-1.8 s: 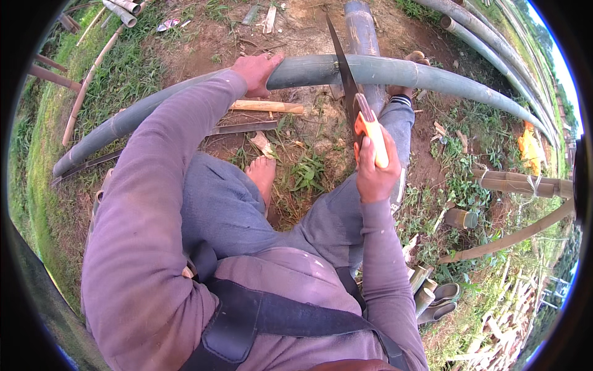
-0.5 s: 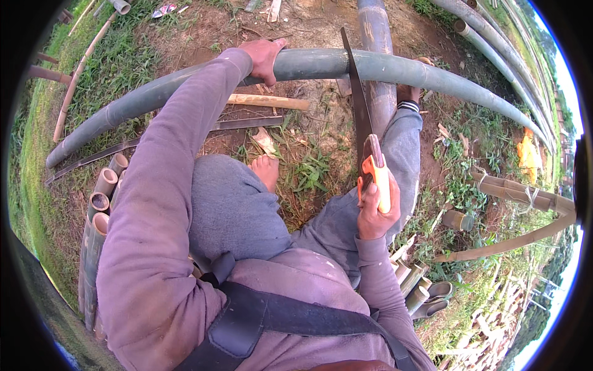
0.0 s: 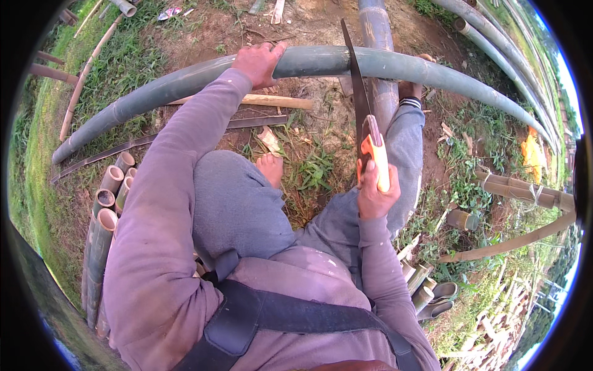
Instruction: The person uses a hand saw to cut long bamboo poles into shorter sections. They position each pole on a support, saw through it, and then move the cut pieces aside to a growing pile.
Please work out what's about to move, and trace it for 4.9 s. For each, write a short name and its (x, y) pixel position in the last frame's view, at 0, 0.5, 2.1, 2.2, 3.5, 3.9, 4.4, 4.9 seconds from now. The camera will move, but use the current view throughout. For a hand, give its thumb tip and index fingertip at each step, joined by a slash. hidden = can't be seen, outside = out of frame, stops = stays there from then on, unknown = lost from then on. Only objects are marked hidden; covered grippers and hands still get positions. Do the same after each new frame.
hand saw with orange handle: (363, 111) (362, 127) (355, 75) (357, 78) (354, 67) (355, 72) (355, 76) (354, 77)
shorter green bamboo section: (171, 87) (169, 88) (173, 86) (172, 84) (173, 82) (174, 81) (168, 84) (181, 78)
left hand: (274, 78)/(282, 42) (268, 82)/(277, 50) (270, 80)/(282, 45) (269, 79)/(280, 44) (271, 78)/(282, 43) (270, 79)/(281, 43) (268, 79)/(279, 40) (261, 79)/(271, 40)
right hand: (369, 163)/(371, 165) (372, 181)/(371, 182) (362, 104)/(364, 110) (362, 116)/(364, 122) (354, 99)/(358, 107) (357, 104)/(361, 112) (354, 113)/(359, 118) (349, 115)/(356, 121)

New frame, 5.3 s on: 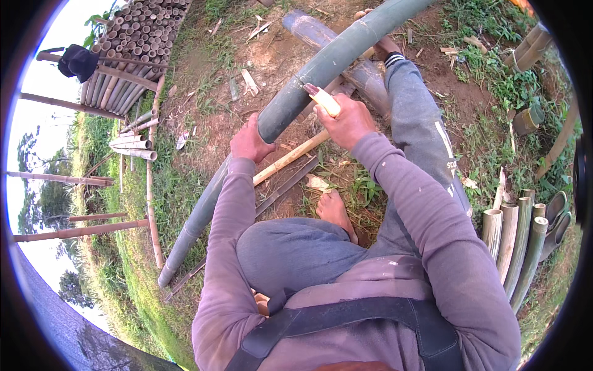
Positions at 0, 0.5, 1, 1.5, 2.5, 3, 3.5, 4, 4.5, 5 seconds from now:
hand saw with orange handle: (310, 90) (316, 102) (332, 122) (350, 143) (490, 128) hidden hidden hidden hidden hidden
shorter green bamboo section: (221, 178) (217, 184) (214, 187) (215, 190) (215, 194) (226, 220) (208, 241) (201, 244) (213, 363) (267, 356)
long green bamboo pole: (398, 11) (376, 19) (370, 23) (354, 39) (423, 21) stops
left hand: (273, 145)/(255, 113) (268, 149)/(251, 118) (268, 148)/(249, 118) (268, 150)/(250, 120) (260, 163)/(241, 128) (289, 190)/(265, 158) (197, 269)/(197, 244) (189, 278)/(189, 250) (210, 370)/(204, 355) outside
right hand: (324, 118)/(340, 117) (332, 132)/(345, 130) (348, 156)/(360, 149) (356, 170)/(367, 167) (474, 176)/(483, 176) (331, 120)/(332, 96) (309, 114)/(302, 98) (314, 12)/(299, 22) (171, 155)/(177, 162) (263, 347)/(229, 342)

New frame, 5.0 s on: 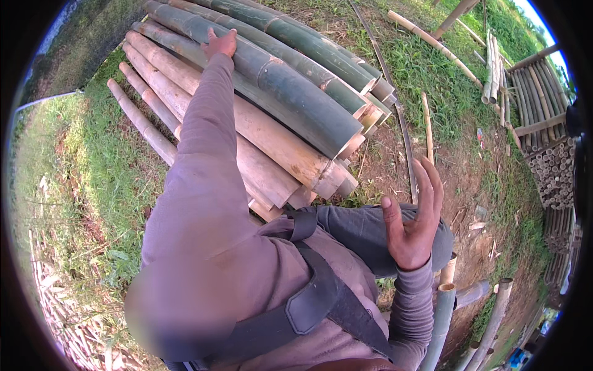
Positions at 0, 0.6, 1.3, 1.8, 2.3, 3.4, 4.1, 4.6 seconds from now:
shorter green bamboo section: (259, 72) (304, 76) stops
long green bamboo pole: (437, 339) (437, 339) outside (449, 332) (474, 292) (444, 236) (442, 213) (441, 229)
long thin bamboo measuring strip: (397, 102) (397, 102) (397, 102) (397, 102) (397, 102) (377, 139) (401, 135) (404, 152)
left hand: (237, 28)/(209, 29) (434, 50)/(443, 37) (434, 301)/(452, 298) (471, 234)/(460, 229) (453, 168)/(480, 171) (428, 139)/(415, 135) (424, 119)/(413, 122) (427, 128)/(426, 136)
right hand: (392, 199)/(421, 165) (392, 297)/(392, 295) (382, 286)/(379, 285) (431, 368)/(441, 350) (473, 256)/(460, 236) (404, 236)/(414, 236) (448, 246)/(450, 244) (429, 295)/(435, 296)

